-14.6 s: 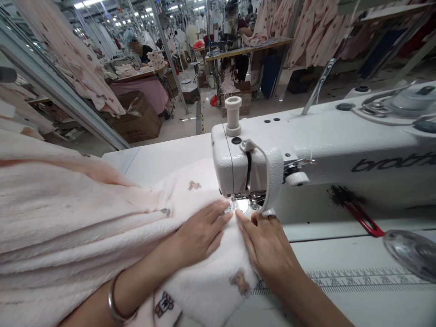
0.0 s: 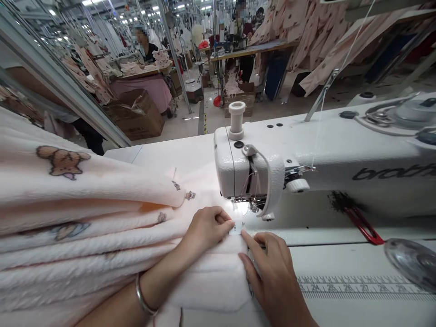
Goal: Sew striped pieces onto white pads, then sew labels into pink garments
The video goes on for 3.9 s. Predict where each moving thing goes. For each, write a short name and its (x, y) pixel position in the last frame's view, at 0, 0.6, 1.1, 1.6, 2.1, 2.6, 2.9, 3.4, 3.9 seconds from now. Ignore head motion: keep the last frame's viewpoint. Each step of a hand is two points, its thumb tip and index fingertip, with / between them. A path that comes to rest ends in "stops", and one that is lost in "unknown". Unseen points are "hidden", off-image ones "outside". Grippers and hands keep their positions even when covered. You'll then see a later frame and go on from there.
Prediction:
pink fleece garment: (109, 232) (109, 232) (111, 229) (105, 233) (107, 225) (107, 226) (108, 224) (110, 222) (112, 216)
small white label: (237, 226) (237, 226) (238, 225) (237, 228) (240, 226) (238, 225) (236, 217) (234, 209) (234, 208)
left hand: (234, 222)/(231, 227) (234, 223)/(231, 227) (234, 223)/(231, 228) (227, 246)/(235, 229) (227, 267)/(238, 235) (228, 267)/(238, 235) (227, 258)/(234, 225) (224, 244)/(231, 217) (223, 240)/(229, 218)
right hand: (245, 255)/(243, 233) (247, 254)/(244, 232) (247, 253)/(243, 232) (249, 253)/(244, 233) (248, 253)/(243, 234) (245, 252)/(242, 231) (242, 240)/(238, 222) (239, 230)/(236, 214) (240, 229)/(236, 213)

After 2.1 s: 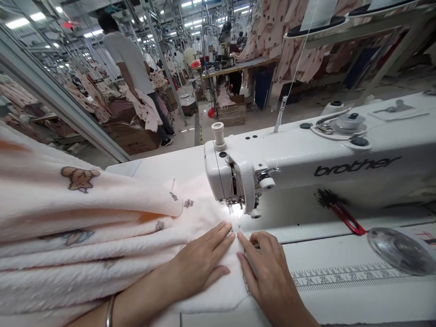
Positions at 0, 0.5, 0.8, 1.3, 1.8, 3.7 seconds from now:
pink fleece garment: (112, 236) (112, 238) (113, 237) (114, 236) (115, 230) (46, 194)
small white label: (236, 228) (235, 228) (232, 221) (230, 213) (230, 212) hidden
left hand: (227, 269)/(235, 237) (228, 268)/(234, 237) (226, 260)/(231, 228) (223, 247)/(227, 221) (222, 243)/(226, 222) unknown
right hand: (244, 253)/(239, 235) (242, 253)/(239, 233) (239, 242)/(234, 225) (236, 233)/(232, 218) (237, 232)/(233, 217) unknown

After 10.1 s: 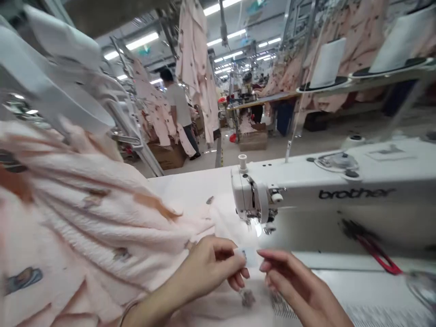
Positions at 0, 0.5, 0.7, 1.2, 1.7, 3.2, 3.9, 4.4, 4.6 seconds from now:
pink fleece garment: (112, 241) (112, 241) (112, 241) (146, 241) (152, 240) (158, 244) (157, 240) stops
small white label: (249, 257) (251, 271) (251, 271) (249, 231) (250, 234) (253, 247) stops
left hand: (252, 261)/(250, 280) (252, 266)/(245, 267) (255, 269)/(247, 270) (245, 234)/(246, 235) (246, 229)/(246, 231) (245, 243)/(247, 238) (244, 278)/(256, 254) stops
right hand: (272, 276)/(262, 259) (258, 266)/(262, 278) (258, 265)/(262, 280) (268, 298)/(261, 283) (264, 273)/(264, 281) (265, 273)/(260, 255) (266, 274)/(261, 256) (265, 273)/(259, 251) (265, 272)/(259, 252)

